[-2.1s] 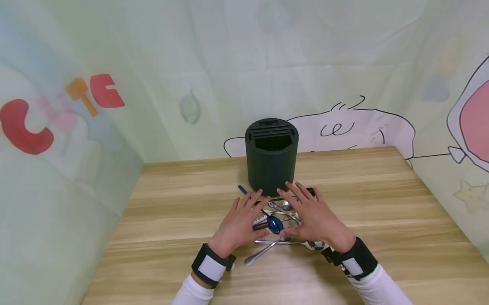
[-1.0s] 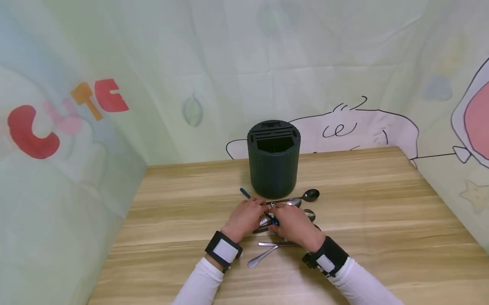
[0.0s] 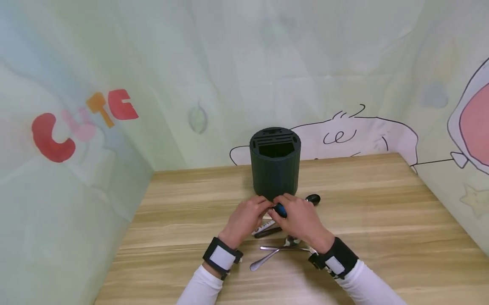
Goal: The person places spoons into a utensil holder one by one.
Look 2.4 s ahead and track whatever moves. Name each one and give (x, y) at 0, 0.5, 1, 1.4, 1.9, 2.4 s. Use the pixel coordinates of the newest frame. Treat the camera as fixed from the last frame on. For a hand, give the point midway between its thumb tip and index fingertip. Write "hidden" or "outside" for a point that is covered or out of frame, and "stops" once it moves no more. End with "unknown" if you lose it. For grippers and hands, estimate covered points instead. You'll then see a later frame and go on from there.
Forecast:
blue metallic spoon: (272, 208) (271, 202) (275, 201) (281, 209) (284, 197) (285, 169)
left hand: (261, 207) (266, 201) (264, 197) (270, 202) (273, 201) (275, 178)
right hand: (263, 206) (281, 184) (272, 188) (269, 195) (276, 184) (276, 158)

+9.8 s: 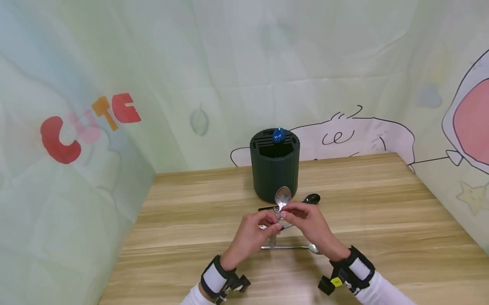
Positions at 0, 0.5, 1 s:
silver spoon with rounded handle: (278, 216) (283, 210) (283, 178)
left hand: (269, 223) (275, 217) (274, 187)
right hand: (271, 211) (274, 206) (276, 177)

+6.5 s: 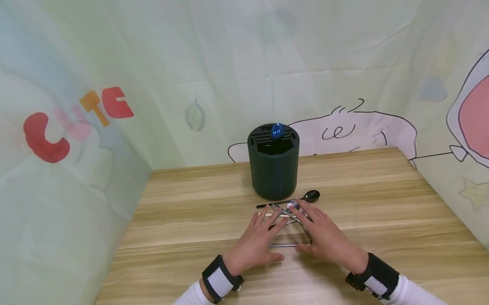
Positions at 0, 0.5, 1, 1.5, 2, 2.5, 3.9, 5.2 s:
silver spoon with long thin handle: (290, 245) (290, 245) (291, 247) (291, 250) (290, 242) (288, 223) (287, 222) (289, 176)
left hand: (276, 236) (273, 242) (273, 244) (272, 248) (270, 244) (269, 231) (275, 226) (279, 180)
right hand: (283, 226) (287, 241) (292, 244) (294, 247) (283, 227) (309, 191) (280, 209) (282, 168)

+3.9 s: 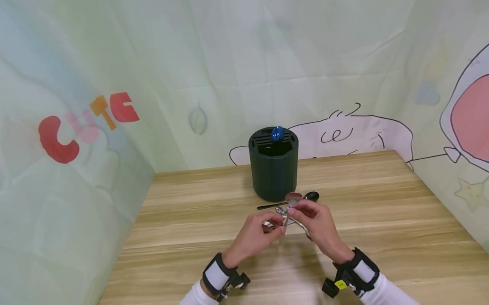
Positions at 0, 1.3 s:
silver spoon with long thin handle: (287, 220) (288, 175)
left hand: (276, 224) (279, 179)
right hand: (280, 208) (281, 168)

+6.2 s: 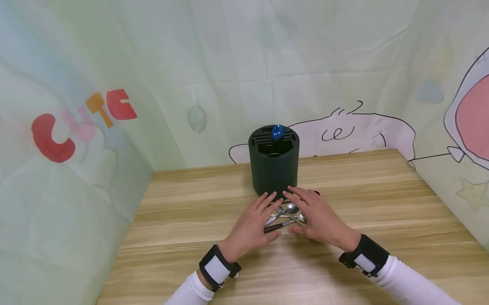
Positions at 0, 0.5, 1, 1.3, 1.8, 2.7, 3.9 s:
silver spoon with ornate handle: (299, 222) (299, 222) (299, 222) (298, 222) (294, 227) (291, 217) (287, 206)
left hand: (272, 215) (273, 221) (270, 227) (270, 228) (274, 222) (270, 218) (276, 207)
right hand: (277, 211) (278, 218) (283, 223) (290, 224) (289, 227) (292, 191) (279, 199)

